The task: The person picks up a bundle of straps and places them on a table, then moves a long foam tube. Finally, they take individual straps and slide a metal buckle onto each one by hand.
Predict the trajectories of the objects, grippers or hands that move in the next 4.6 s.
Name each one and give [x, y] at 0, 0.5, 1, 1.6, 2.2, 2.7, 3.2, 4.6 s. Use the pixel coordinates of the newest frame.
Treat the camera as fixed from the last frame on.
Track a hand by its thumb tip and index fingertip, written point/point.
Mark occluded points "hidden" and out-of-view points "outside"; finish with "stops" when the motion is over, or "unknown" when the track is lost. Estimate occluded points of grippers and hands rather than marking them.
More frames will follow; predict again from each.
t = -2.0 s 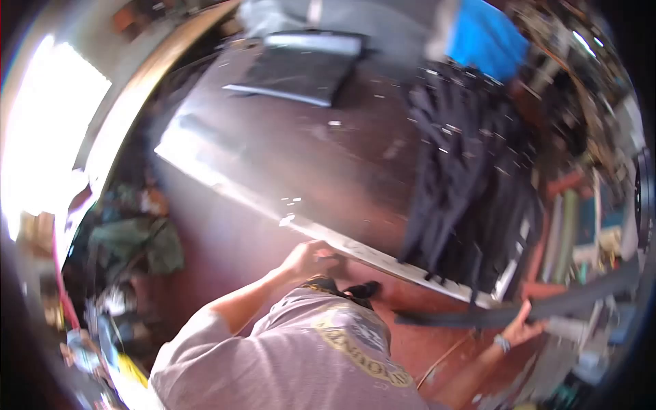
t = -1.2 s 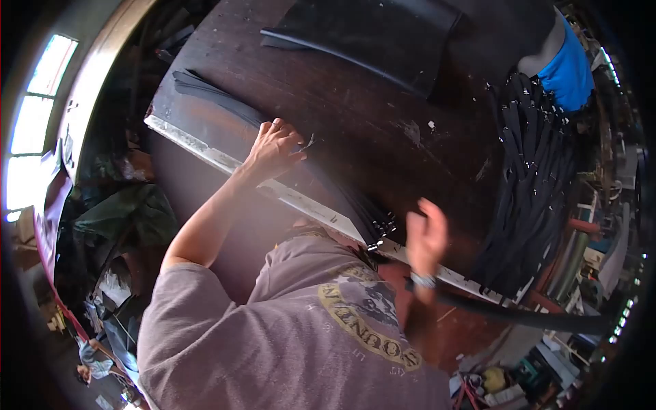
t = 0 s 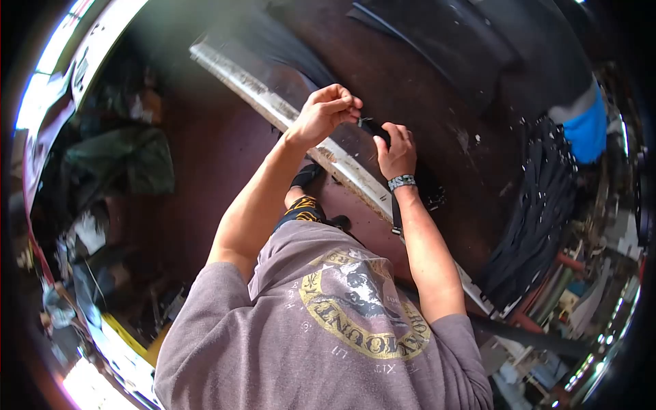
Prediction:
bundle of black straps: [354, 111] [359, 119] [349, 116] [350, 113] [382, 102] [382, 93] stops
left hand: [346, 97]/[345, 99] [369, 111]/[364, 106] [383, 87]/[378, 94] [384, 103]/[401, 80] [294, 23]/[303, 12] [366, 107]/[377, 92] [426, 181]/[441, 175] [485, 203]/[489, 198]
right hand: [379, 135]/[384, 126] [381, 135]/[388, 127] [389, 141]/[397, 125] [407, 132]/[415, 115] [428, 124]/[438, 108] [460, 196]/[480, 192] [501, 225]/[508, 225] [584, 205]/[581, 200]

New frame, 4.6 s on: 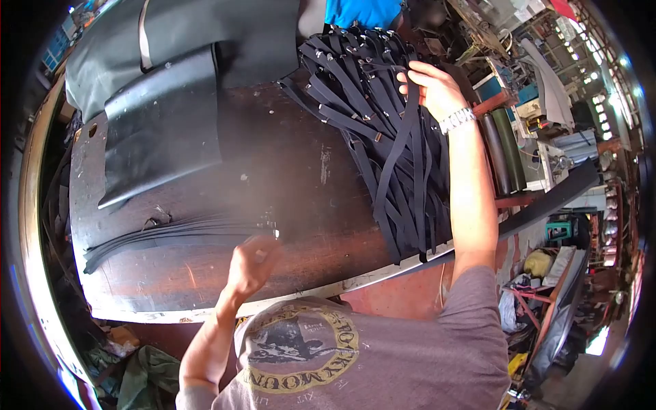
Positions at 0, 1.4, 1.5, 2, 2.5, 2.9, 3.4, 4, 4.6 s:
bundle of black straps: [184, 230] [184, 230] [184, 230] [184, 230] [184, 230] [179, 216] [185, 214] [182, 205] [182, 205]
black strap with slider and hook: [406, 128] [187, 287] [187, 287] [188, 290] [202, 287] stops
black strap with metal buckle: hidden hidden hidden hidden hidden hidden [161, 251] [165, 268] [164, 272]
left hand: [278, 252]/[279, 240] [128, 299]/[127, 300] [124, 298]/[124, 296] [119, 314]/[108, 305] [136, 310]/[127, 301] [192, 255]/[189, 242] [199, 260]/[197, 253] [193, 271]/[192, 263] [130, 276]/[128, 267]
right hand: [411, 72]/[406, 69] [253, 275]/[263, 276] [254, 273]/[264, 275] [279, 264]/[286, 262] [299, 264]/[305, 257] [273, 244]/[271, 232] [280, 250]/[277, 245] [282, 258]/[275, 244] [282, 257]/[275, 245]

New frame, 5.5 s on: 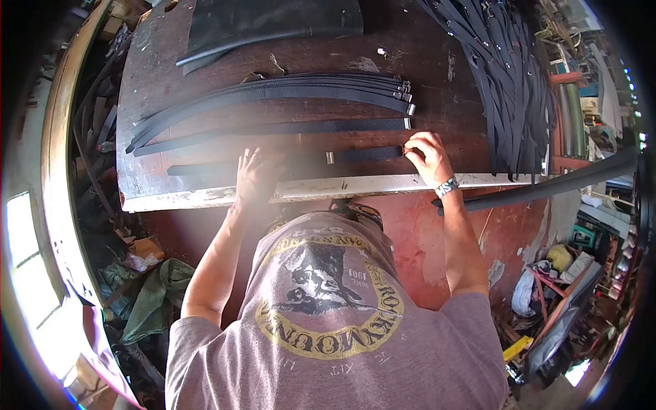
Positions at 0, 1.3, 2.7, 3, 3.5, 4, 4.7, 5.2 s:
black strap with metal buckle: [272, 128] [249, 125] [290, 120] [301, 130] stops
left hand: [280, 170]/[282, 157] [182, 156]/[174, 145] [173, 181]/[150, 184] [175, 180]/[161, 175] [169, 174]/[162, 174] [165, 169]/[160, 164] [167, 171]/[162, 163] [167, 171]/[165, 164]
right hand: [410, 152]/[410, 148] [266, 140]/[258, 128] [179, 159]/[171, 149] [190, 182]/[183, 169] [186, 176]/[178, 166] [187, 174]/[185, 164] [186, 174]/[183, 161] [292, 237]/[302, 238]

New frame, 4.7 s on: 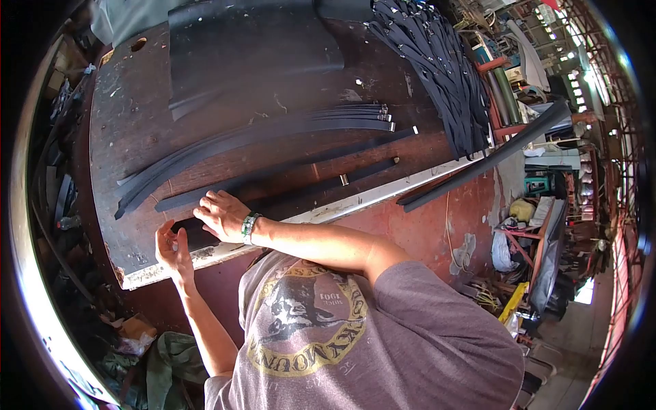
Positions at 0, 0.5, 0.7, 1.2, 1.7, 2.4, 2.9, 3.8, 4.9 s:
black strap with slider and hook: [287, 198] [290, 200] [290, 197] [288, 200] [292, 199] [300, 194] [299, 191] [299, 189] [288, 193]
left hand: [182, 228]/[173, 221] [181, 229]/[176, 222] [179, 226]/[175, 221] [179, 226]/[172, 218] [194, 234]/[182, 219] [213, 232]/[198, 216] [202, 225]/[198, 214] [177, 223]/[176, 214] [161, 236]/[155, 222]
right hand: [206, 227]/[200, 214] [337, 256]/[343, 254] [394, 309]/[400, 310] [383, 297]/[386, 298] [396, 181]/[395, 161] [404, 171]/[403, 153] [399, 165]/[395, 161] [405, 159]/[398, 150] [418, 135]/[423, 128]

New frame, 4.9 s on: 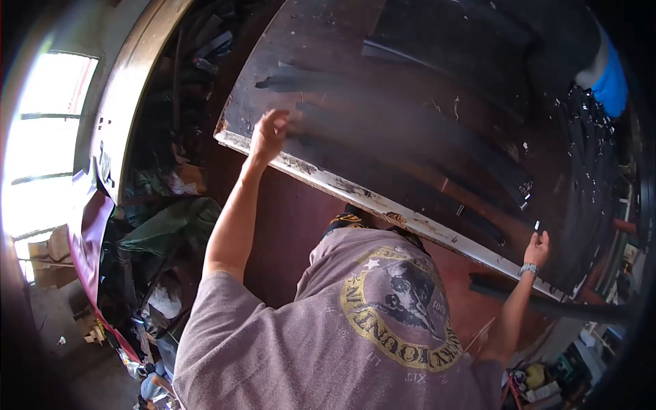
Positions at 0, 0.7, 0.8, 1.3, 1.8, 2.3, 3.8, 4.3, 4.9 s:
black strap with slider and hook: [410, 184] [410, 184] [410, 184] [400, 182] [399, 184] [397, 170] [429, 140] [429, 140] [434, 128]
black strap with metal buckle: [430, 164] [427, 162] [427, 162] [427, 162] [427, 162] [427, 162] [416, 175] [415, 191] [447, 202]
left hand: [283, 126]/[288, 114] [294, 116]/[297, 99] [293, 117]/[297, 98] [284, 130]/[284, 116] [306, 136]/[306, 132] [301, 88]/[299, 86] [342, 137]/[326, 122] [346, 149]/[329, 129] [335, 137]/[327, 121]
right hand: [535, 232]/[543, 230] [526, 221]/[533, 217] [501, 212]/[505, 205] [347, 164]/[346, 149] [384, 181]/[395, 175] [470, 239]/[479, 236] [341, 108]/[336, 95] [328, 107]/[321, 102] [333, 112]/[328, 110]

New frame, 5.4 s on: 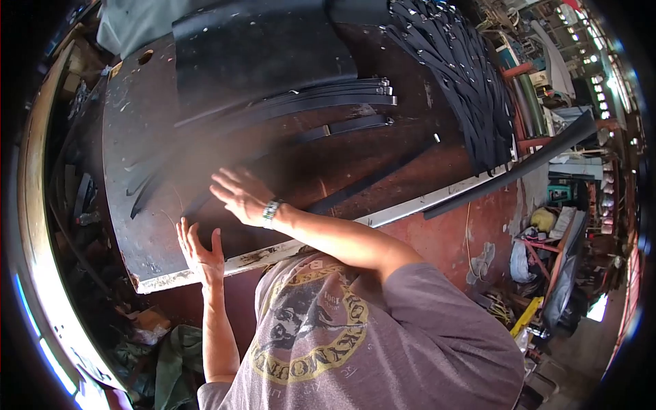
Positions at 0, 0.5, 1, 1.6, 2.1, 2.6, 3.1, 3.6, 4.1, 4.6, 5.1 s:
black strap with metal buckle: [323, 205] [317, 198] [314, 200] [315, 202] [314, 205] [321, 200] [314, 207] [311, 207] [310, 208] stops
right hand: [226, 205]/[216, 186] [343, 146]/[357, 122] [432, 145]/[439, 139] [430, 144]/[437, 138] [432, 143]/[437, 135] [442, 143]/[448, 141] [409, 171]/[416, 170] [389, 177]/[397, 173] [389, 176]/[394, 168] [386, 177]/[389, 170] [378, 180]/[381, 174]

